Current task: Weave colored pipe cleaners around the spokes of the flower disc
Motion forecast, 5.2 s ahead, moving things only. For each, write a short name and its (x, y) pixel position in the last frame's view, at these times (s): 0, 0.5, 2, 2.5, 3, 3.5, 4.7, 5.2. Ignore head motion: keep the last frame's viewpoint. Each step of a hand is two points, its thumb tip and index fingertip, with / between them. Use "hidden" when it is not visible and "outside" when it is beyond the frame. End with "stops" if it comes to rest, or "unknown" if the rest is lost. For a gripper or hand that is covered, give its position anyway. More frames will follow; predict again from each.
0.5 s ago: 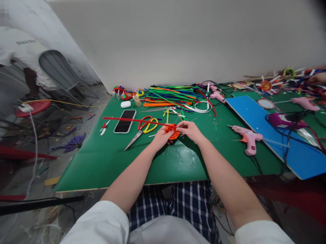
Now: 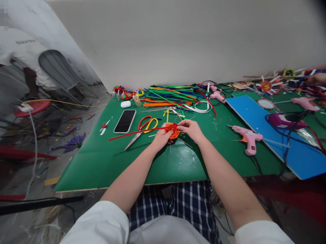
orange flower disc with spokes: (173, 132) (173, 132) (171, 138) (172, 139) stops
red pipe cleaner: (140, 133) (137, 135) (139, 115) (141, 120) (139, 134) (198, 101) (175, 111) (163, 105)
left hand: (174, 131)/(173, 125) (176, 132)/(175, 125) (174, 130)/(174, 130) (174, 132)/(174, 132) stops
right hand: (178, 127)/(178, 126) (178, 129)/(178, 128) (176, 132)/(177, 132) (175, 134)/(177, 134) (175, 134)/(176, 134) (178, 128)/(179, 127) (178, 128)/(176, 129) (181, 132)/(177, 128)

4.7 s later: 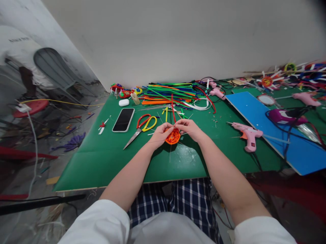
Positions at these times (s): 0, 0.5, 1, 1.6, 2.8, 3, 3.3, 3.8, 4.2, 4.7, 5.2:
red pipe cleaner: (173, 108) (161, 102) (164, 101) (182, 108) (187, 111) (188, 111) (194, 106) (187, 110) (185, 108) stops

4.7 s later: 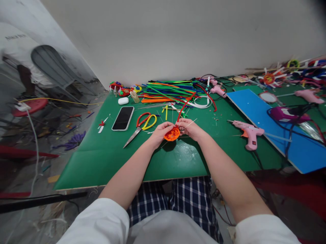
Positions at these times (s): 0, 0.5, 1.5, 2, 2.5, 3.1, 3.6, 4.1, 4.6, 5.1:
orange flower disc with spokes: (172, 134) (172, 134) (174, 133) (173, 135) (172, 134) (170, 130) stops
red pipe cleaner: (184, 106) (184, 106) (188, 106) (188, 108) (183, 107) (209, 126) (210, 119) (212, 124) (211, 134) (212, 130)
left hand: (174, 126)/(174, 127) (174, 126)/(175, 127) (175, 126)/(176, 128) (176, 127)/(176, 130) (175, 127)/(176, 129) (171, 123)/(171, 123) (168, 122)/(168, 122) stops

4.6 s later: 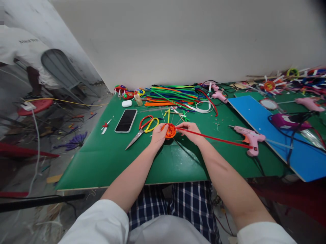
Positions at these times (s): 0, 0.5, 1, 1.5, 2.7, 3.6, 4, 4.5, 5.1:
red pipe cleaner: (213, 138) (214, 135) (154, 114) (148, 117) (156, 113) (158, 113) (157, 112) (160, 108) (160, 108)
left hand: (169, 125)/(170, 126) (171, 125)/(171, 127) (172, 127)/(173, 128) (172, 127)/(173, 128) (173, 128)/(173, 130) stops
right hand: (177, 130)/(176, 128) (177, 129)/(177, 128) (177, 129)/(178, 129) (176, 129)/(179, 133) (177, 129)/(179, 134) (177, 129)/(179, 135) (177, 129)/(179, 135) (176, 129)/(178, 132) (178, 127)/(179, 127)

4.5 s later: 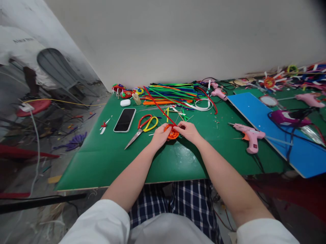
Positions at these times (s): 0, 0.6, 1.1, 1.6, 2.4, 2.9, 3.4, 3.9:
red pipe cleaner: (158, 107) (158, 107) (159, 105) (161, 105) (161, 105) (161, 100) (195, 97) (198, 106)
right hand: (175, 128)/(177, 130) (177, 125)/(178, 126) (177, 125)/(178, 126) (177, 126)/(178, 127) (176, 126)/(178, 128) (176, 126)/(177, 125) (178, 124)/(179, 120) (180, 122)/(181, 121)

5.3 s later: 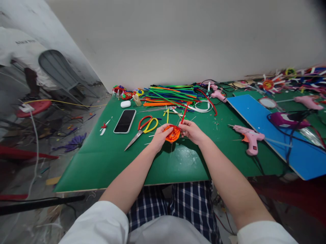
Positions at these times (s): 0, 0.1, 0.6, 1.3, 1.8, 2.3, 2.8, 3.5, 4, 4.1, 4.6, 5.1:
orange flower disc with spokes: (173, 134) (172, 134) (169, 130) (168, 129) (169, 130) (168, 130) (168, 130) (171, 129) (176, 127) (176, 127) (173, 135) (173, 135)
red pipe cleaner: (185, 113) (196, 107) (204, 122) (208, 136) (212, 134) (209, 134) (207, 138) (209, 140) (215, 136) (216, 136) (209, 132) (208, 129)
left hand: (174, 128)/(174, 127) (173, 128)/(174, 127) (169, 125)/(171, 124) (168, 124)/(168, 123) (169, 125)/(169, 124) (167, 124)/(167, 123) (168, 124)/(168, 123) (172, 127)/(172, 126) (177, 134)/(176, 123) (175, 131)/(176, 122) (174, 130)/(174, 126) (173, 129)/(171, 127)
right hand: (180, 126)/(180, 126) (180, 126)/(180, 126) (179, 126)/(181, 126) (177, 127)/(176, 125) (178, 126)/(175, 125) (176, 128)/(172, 123) (175, 130)/(171, 122) (176, 126)/(173, 122) (181, 121)/(178, 120) (181, 121)/(178, 120) (176, 128)/(174, 128) (177, 127)/(175, 127)

